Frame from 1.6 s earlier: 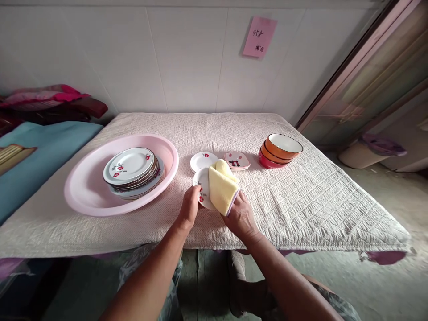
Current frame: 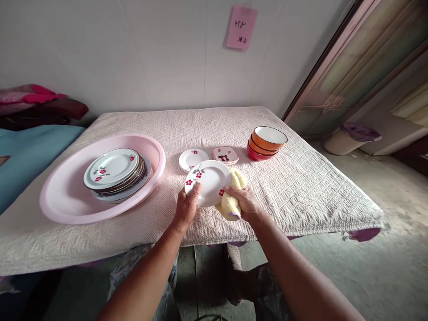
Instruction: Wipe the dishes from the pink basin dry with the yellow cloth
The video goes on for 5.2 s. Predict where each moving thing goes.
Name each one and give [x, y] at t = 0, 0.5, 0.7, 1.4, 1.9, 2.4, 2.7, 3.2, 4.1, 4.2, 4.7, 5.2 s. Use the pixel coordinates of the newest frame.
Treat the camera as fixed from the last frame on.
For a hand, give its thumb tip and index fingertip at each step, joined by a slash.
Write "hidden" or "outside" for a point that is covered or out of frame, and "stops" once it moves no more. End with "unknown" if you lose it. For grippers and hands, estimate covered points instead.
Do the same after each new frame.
yellow cloth: [232, 196] [226, 191] [221, 195] [212, 207] [231, 190] [228, 201] [228, 189] [228, 201] [229, 202] [224, 202] [229, 202] [223, 200]
small white plate with red flowers: [208, 183] [202, 185] [200, 183] [199, 177] [207, 187] [210, 182] [208, 194] [210, 181] [206, 189] [203, 185] [207, 189] [212, 181]
left hand: [200, 183]/[203, 181] [187, 177]/[192, 179] [187, 178]/[193, 176] [188, 175]/[190, 176] [196, 180]/[195, 174] [194, 179]/[196, 181] [203, 182]/[201, 181] [194, 178]/[194, 179] [196, 180]/[195, 179] [194, 180]/[193, 179] [195, 179]/[195, 180] [199, 185]/[198, 188]
right hand: [224, 186]/[223, 181] [217, 189]/[216, 179] [214, 192]/[213, 182] [211, 194]/[212, 185] [221, 190]/[221, 181] [218, 192]/[219, 182] [219, 193]/[218, 183] [219, 190]/[220, 183] [220, 189]/[219, 181] [216, 190]/[214, 182] [221, 190]/[219, 182] unknown

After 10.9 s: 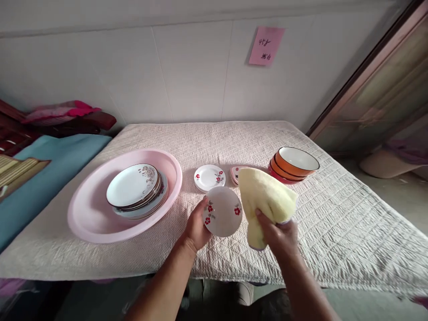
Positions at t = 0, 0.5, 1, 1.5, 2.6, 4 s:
yellow cloth: [264, 201] [200, 208] [207, 209] [217, 204] [217, 208] [220, 210]
small white plate with red flowers: [223, 211] [207, 209] [191, 207] [198, 196] [197, 211] hidden
left hand: [209, 195]/[221, 195] [191, 190]/[205, 188] [188, 190]/[206, 188] [193, 188]/[206, 182] [199, 189]/[216, 189] unknown
right hand: [256, 210]/[257, 202] [209, 240]/[198, 228] [206, 228]/[198, 224] [213, 221]/[206, 215] [216, 227]/[209, 221] [216, 231]/[210, 224]

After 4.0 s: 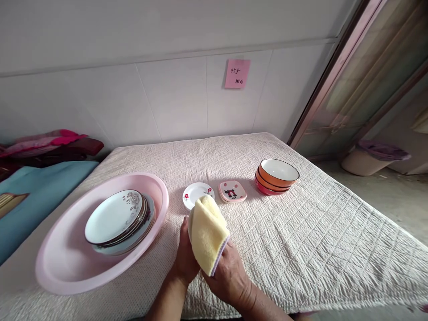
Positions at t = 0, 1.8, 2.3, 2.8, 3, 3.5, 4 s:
yellow cloth: [208, 234] [208, 238] [208, 240] [206, 240] [217, 231] [211, 232] [208, 232]
right hand: [205, 260]/[198, 252] [204, 265]/[191, 258] [206, 269]/[197, 262] [206, 270]/[197, 262] [210, 257]/[202, 248] [211, 256]/[201, 247] [210, 253]/[198, 246]

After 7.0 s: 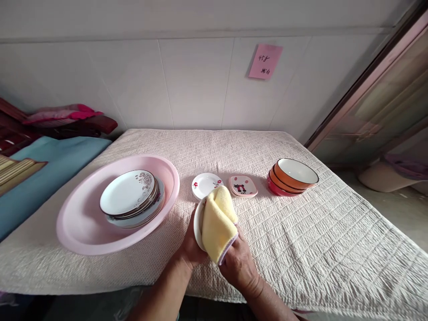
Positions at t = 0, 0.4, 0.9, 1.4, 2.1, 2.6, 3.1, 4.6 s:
yellow cloth: [219, 224] [214, 228] [219, 226] [211, 229] [221, 227] [223, 222] [214, 233] [215, 229]
small white plate with red flowers: [199, 225] [194, 221] [198, 221] [200, 215] [204, 208] [202, 222] [195, 222] [192, 228]
left hand: [204, 204]/[222, 205] [196, 202]/[221, 207] [195, 201]/[211, 197] unknown
right hand: [219, 244]/[209, 240] [212, 249]/[207, 246] [216, 245]/[205, 241] [211, 252]/[204, 246] [215, 243]/[209, 234] [219, 242]/[212, 236] [210, 254]/[200, 245] [216, 249]/[206, 243]

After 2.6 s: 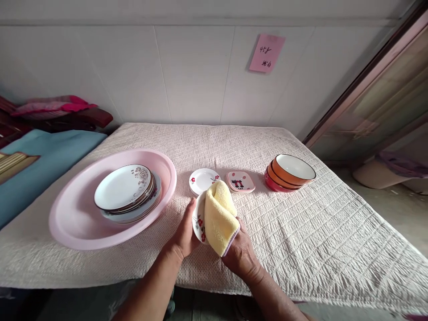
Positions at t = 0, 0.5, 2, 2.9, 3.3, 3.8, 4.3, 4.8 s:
yellow cloth: [220, 218] [210, 228] [212, 224] [213, 227] [214, 229] [215, 227] [224, 221] [216, 220]
small white plate with red flowers: [199, 218] [192, 217] [189, 223] [193, 220] [193, 220] [193, 222] [204, 214] [197, 219]
left hand: [196, 198]/[213, 196] [189, 196]/[215, 202] [189, 195]/[211, 199] [192, 198]/[215, 202] [202, 198]/[213, 207] [206, 202]/[220, 206] [202, 199]/[215, 201] [197, 199]/[210, 196]
right hand: [216, 236]/[208, 231] [206, 249]/[197, 240] [213, 244]/[202, 238] [214, 246]/[202, 242] [214, 247]/[203, 244] [215, 247]/[203, 238] [222, 236]/[212, 230] [217, 239]/[206, 234]

